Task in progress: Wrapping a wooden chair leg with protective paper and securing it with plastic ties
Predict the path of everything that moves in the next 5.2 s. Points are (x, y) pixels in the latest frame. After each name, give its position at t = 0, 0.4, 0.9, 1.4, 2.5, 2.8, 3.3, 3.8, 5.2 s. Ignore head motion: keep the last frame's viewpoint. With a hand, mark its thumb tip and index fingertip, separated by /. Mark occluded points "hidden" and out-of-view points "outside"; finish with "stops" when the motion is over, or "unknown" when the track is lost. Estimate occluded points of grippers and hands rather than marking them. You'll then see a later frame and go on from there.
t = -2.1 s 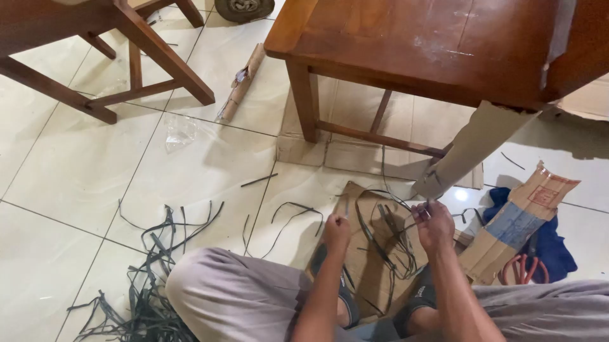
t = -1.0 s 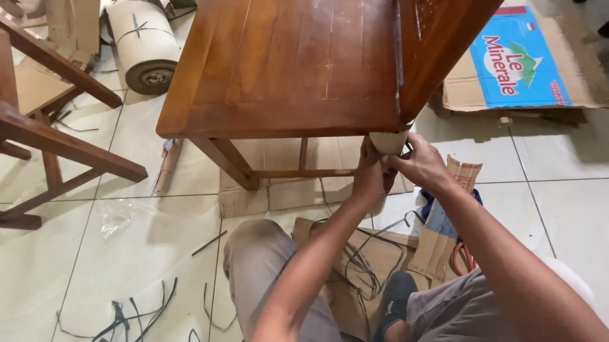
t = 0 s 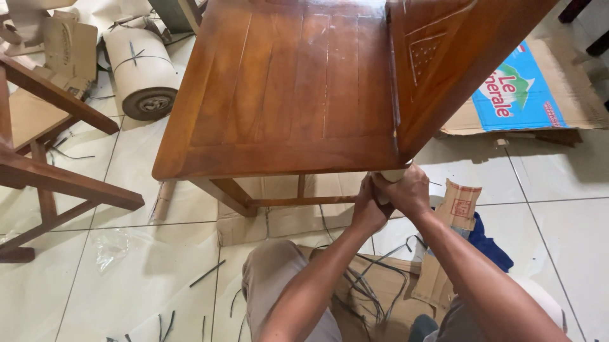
brown protective paper wrap: (388, 181) (391, 178) (390, 179) (386, 178) (385, 190) (382, 191) (384, 192) (382, 192) (389, 180)
black plastic tie: hidden hidden hidden hidden (372, 175) (362, 176) (371, 177) (368, 183) (405, 203)
left hand: (402, 202)/(379, 172) (397, 182)/(400, 173) (398, 203)/(376, 180) (395, 199)/(375, 183) (358, 169)/(364, 166) (365, 175)/(368, 176) (373, 178)/(372, 177) (366, 191)/(365, 181) (395, 196)/(396, 194)
right hand: (372, 177)/(392, 169) (371, 179)/(393, 170) (371, 182)/(390, 169) (370, 181)/(394, 170) (375, 175)/(390, 169) (376, 176)/(392, 168) (376, 176)/(391, 169) (376, 175)/(393, 169) (414, 209)/(410, 208)

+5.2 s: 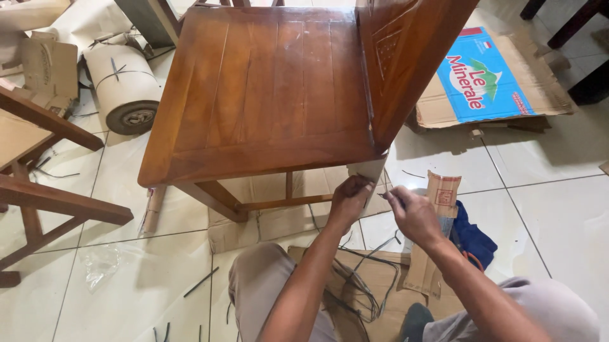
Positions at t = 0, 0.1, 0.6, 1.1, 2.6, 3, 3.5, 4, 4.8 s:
brown protective paper wrap: (367, 175) (368, 175) (372, 177) (372, 176) (358, 189) stops
black plastic tie: (380, 194) (377, 201) (361, 224) (351, 233) hidden hidden hidden hidden hidden
black plastic tie: (360, 283) (360, 283) (360, 283) (360, 283) (361, 255) (349, 250) (345, 234) (375, 194) (382, 206)
left hand: (370, 187)/(371, 186) (371, 188)/(372, 186) (375, 190)/(374, 187) (373, 191)/(370, 187) (337, 256)/(340, 252) (329, 255)/(329, 252) (333, 243)/(337, 233) (320, 254)/(317, 246) (350, 216)/(354, 226)
right hand: (388, 198)/(385, 198) (382, 205)/(379, 203) (370, 232)/(369, 231) (374, 187)/(397, 154) (397, 287)/(399, 293) (376, 270)/(372, 268) (357, 241)/(357, 233) (419, 196)/(415, 196) (414, 201)/(415, 201)

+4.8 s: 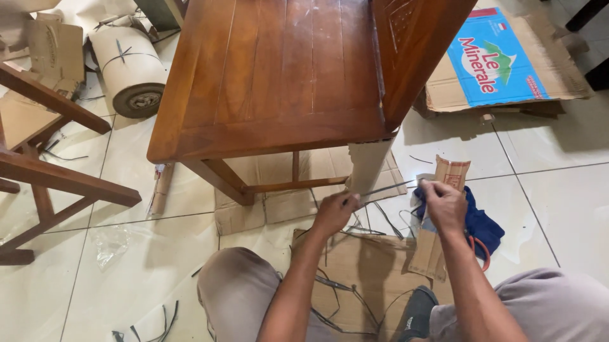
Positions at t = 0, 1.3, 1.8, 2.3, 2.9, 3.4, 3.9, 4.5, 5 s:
black plastic tie: (388, 188) (366, 206) (371, 199) (372, 203) (371, 201) (371, 207) (379, 212) (375, 204) (389, 237)
left hand: (356, 198)/(359, 209) (349, 195)/(349, 197) (345, 199)/(346, 206) (355, 207)/(349, 215) (351, 200)/(349, 202) (344, 195)/(333, 180) (380, 219)/(385, 208) (388, 223)/(372, 206) (342, 242)/(337, 243)
right hand: (421, 185)/(421, 185) (387, 198)/(385, 187) (391, 196)/(393, 202) (381, 209)/(385, 176) (386, 204)/(389, 199) (394, 215)/(395, 207) (382, 214)/(384, 207) (381, 202)/(380, 201) (456, 183)/(455, 187)

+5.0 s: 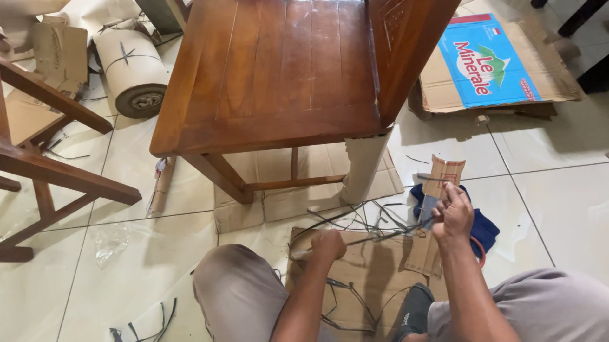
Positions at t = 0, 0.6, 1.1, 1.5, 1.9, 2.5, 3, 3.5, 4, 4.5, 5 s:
brown protective paper wrap: (362, 166) (362, 166) (362, 166) (362, 166) (360, 162) (368, 147) (370, 147) (374, 142) (374, 146) (374, 144) (369, 152)
black plastic tie: (385, 235) (377, 204) (378, 217) (381, 209) (396, 171) (394, 129) hidden hidden hidden hidden (351, 151)
left hand: (340, 241)/(335, 242) (369, 203)/(372, 205) (377, 217)/(376, 224) (377, 214)/(371, 220) (358, 173)/(346, 159) (383, 154)/(351, 129) (381, 139)/(371, 132) (361, 156)/(353, 142) (380, 162)/(369, 140) (375, 161)/(365, 138) (349, 142)/(347, 144)
right hand: (450, 182)/(450, 185) (383, 223)/(381, 221) (381, 219)/(380, 218) (384, 222)/(384, 196) (420, 175)/(416, 162) (375, 153)/(381, 142) (375, 152)/(374, 144) (361, 147)/(370, 141) (354, 145)/(376, 138) (355, 146)/(368, 137) (359, 144)/(371, 138)

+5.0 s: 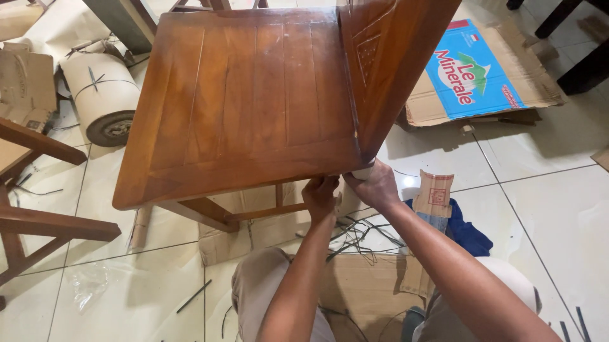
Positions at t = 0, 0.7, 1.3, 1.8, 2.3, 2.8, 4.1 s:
black plastic tie: (338, 181) (340, 183) (357, 200) (360, 194) (356, 199) (359, 201) (365, 265)
left hand: (335, 172)/(333, 174) (338, 186)/(341, 187) (364, 203)/(362, 201) (358, 196)/(361, 199) (359, 198)/(360, 201) (359, 203)/(359, 205) (354, 204)/(354, 204)
right hand: (344, 178)/(357, 170) (345, 177)/(360, 170) (346, 180)/(366, 174) (366, 204)/(362, 201) (361, 218)/(352, 205) (360, 229)/(358, 230) (406, 321)/(409, 320)

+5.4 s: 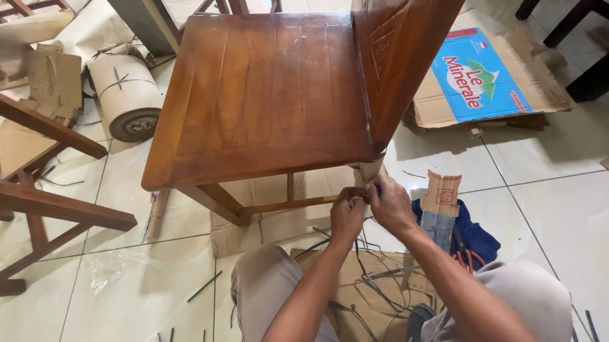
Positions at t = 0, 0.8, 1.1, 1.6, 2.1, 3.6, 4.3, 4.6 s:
left hand: (361, 200)/(367, 195) (347, 187)/(352, 187) (351, 187)/(354, 189) (363, 192)/(360, 194) (364, 195)/(364, 199) stops
right hand: (368, 190)/(371, 191) (375, 200)/(373, 196) (374, 200)/(369, 194) (368, 208)/(363, 204) (370, 217)/(365, 213) (371, 186)/(381, 179) (366, 190)/(375, 180) (366, 187)/(374, 180)

